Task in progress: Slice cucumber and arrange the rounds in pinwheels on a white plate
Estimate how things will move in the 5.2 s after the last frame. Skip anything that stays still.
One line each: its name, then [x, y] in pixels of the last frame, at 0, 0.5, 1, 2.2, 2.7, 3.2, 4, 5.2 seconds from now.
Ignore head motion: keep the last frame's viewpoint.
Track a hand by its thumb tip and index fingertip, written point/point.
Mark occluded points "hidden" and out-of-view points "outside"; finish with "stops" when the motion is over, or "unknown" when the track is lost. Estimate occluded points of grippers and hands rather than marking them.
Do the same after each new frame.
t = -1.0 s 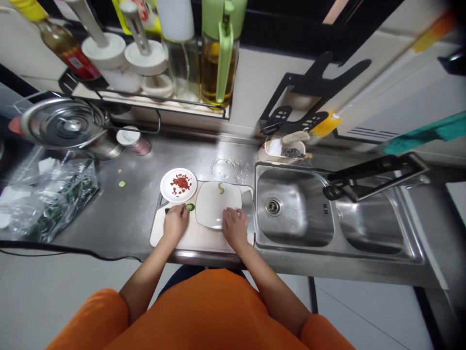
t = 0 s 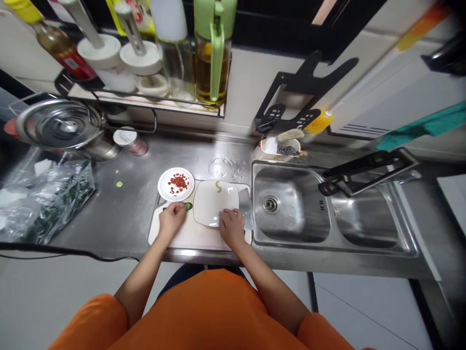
thin cucumber slice: [184, 206] [212, 214] [216, 214] [218, 186] stops
left hand: [185, 208]/[184, 207] [211, 214]/[209, 216] [213, 209]/[216, 216] [213, 187]/[214, 185] [214, 187]/[214, 186] [214, 188]/[214, 187] [214, 188]/[213, 186] [183, 207]/[184, 202]
right hand: [223, 219]/[219, 215] [216, 213]/[213, 211] [219, 212]/[219, 214] [224, 183]/[223, 184] [223, 183]/[222, 185] [224, 184]/[222, 186] [224, 183]/[223, 185] [229, 214]/[226, 215]

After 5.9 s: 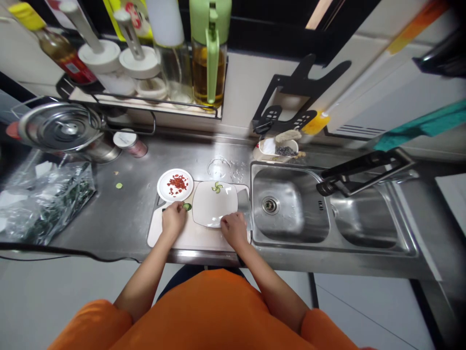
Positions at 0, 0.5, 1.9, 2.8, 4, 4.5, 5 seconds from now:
thin cucumber slice: hidden hidden [186, 206] [223, 217] [231, 202] stops
left hand: [183, 208]/[183, 204] [183, 207]/[184, 204] [186, 208]/[185, 207] [221, 209]/[221, 218] [228, 205]/[227, 204] [227, 212]/[231, 208] [228, 214]/[232, 210]
right hand: [223, 221]/[222, 223] [222, 222]/[222, 224] [221, 222]/[219, 224] [229, 216]/[226, 217] [235, 199]/[233, 201] [237, 218]/[234, 207] [238, 218]/[237, 203]

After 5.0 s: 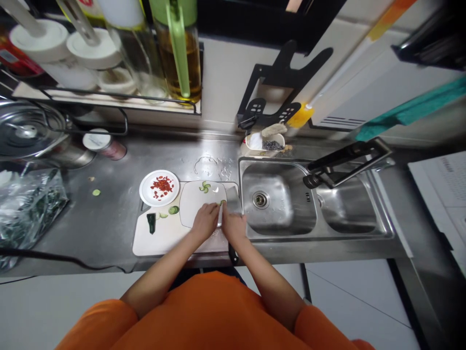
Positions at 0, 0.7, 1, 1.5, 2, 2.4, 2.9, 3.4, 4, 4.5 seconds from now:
thin cucumber slice: hidden hidden hidden hidden [171, 211] [189, 213] [210, 218] [210, 220] [221, 208] [221, 203]
left hand: [217, 214]/[221, 208] [217, 213]/[221, 208] [218, 213]/[221, 208] [168, 212]/[167, 207] [169, 212]/[170, 211] [185, 215]/[185, 215] [210, 220]/[210, 218] [211, 212]/[211, 221] [217, 206]/[216, 205] [216, 201]/[218, 200]
right hand: [228, 217]/[226, 201] [227, 216]/[226, 201] [228, 216]/[226, 201] [223, 216]/[223, 206] [220, 219]/[220, 210] [216, 219]/[212, 214] [213, 219]/[211, 218] [216, 219]/[213, 221] [226, 212]/[223, 208] [227, 207]/[226, 203]

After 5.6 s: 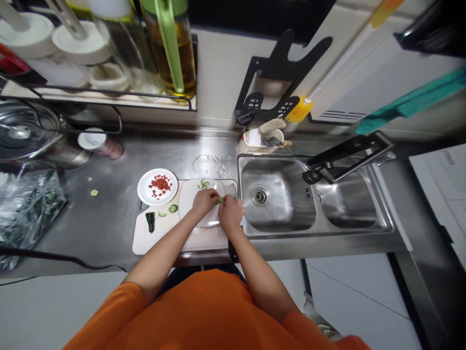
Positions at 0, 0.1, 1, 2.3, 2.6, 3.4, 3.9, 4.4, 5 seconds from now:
thin cucumber slice: hidden hidden hidden hidden hidden [168, 212] [196, 224] [200, 221] [198, 217]
left hand: [216, 198]/[218, 198] [216, 198]/[218, 198] [216, 198]/[218, 196] [193, 196]/[194, 195] [168, 212]/[166, 208] [173, 211]/[172, 212] [199, 219]/[197, 220] [198, 217]/[201, 217] [197, 220]/[203, 218]
right hand: [224, 204]/[223, 201] [224, 204]/[223, 202] [224, 208]/[223, 208] [223, 212]/[221, 210] [220, 216]/[218, 216] [216, 221]/[214, 221] [204, 220]/[201, 217] stops

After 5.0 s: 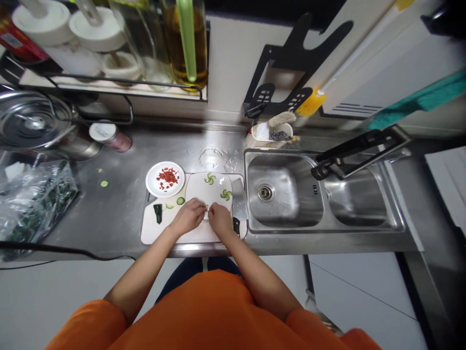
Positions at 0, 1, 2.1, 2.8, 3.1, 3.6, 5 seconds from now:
thin cucumber slice: hidden hidden [180, 200] [197, 207] [207, 208] stops
left hand: [204, 212]/[209, 211] [202, 219]/[209, 212] [178, 203]/[178, 199] [197, 207]/[194, 208] [207, 209]/[206, 208] [204, 201]/[205, 208] [204, 213]/[204, 212]
right hand: [212, 210]/[211, 211] [210, 222]/[207, 217] [213, 221]/[210, 216] [210, 211]/[206, 206] [211, 206]/[209, 208] stops

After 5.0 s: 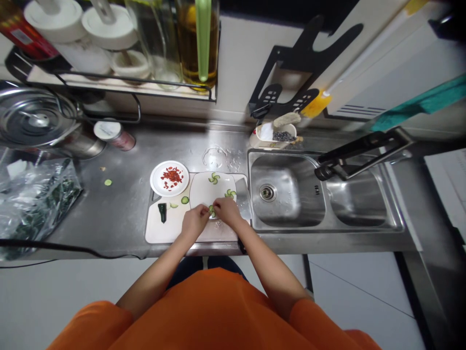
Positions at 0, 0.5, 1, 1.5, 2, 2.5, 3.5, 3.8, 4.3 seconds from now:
left hand: [208, 212]/[209, 211] [207, 212]/[209, 213] [207, 212]/[208, 213] [207, 213]/[209, 213] [207, 214]/[210, 213] [207, 214]/[210, 213] [184, 201]/[183, 200] stops
right hand: [216, 206]/[214, 209] [217, 206]/[215, 208] [217, 205]/[216, 208] [217, 206]/[216, 209] [220, 208]/[217, 209] [219, 211]/[217, 212] [222, 215]/[220, 216] stops

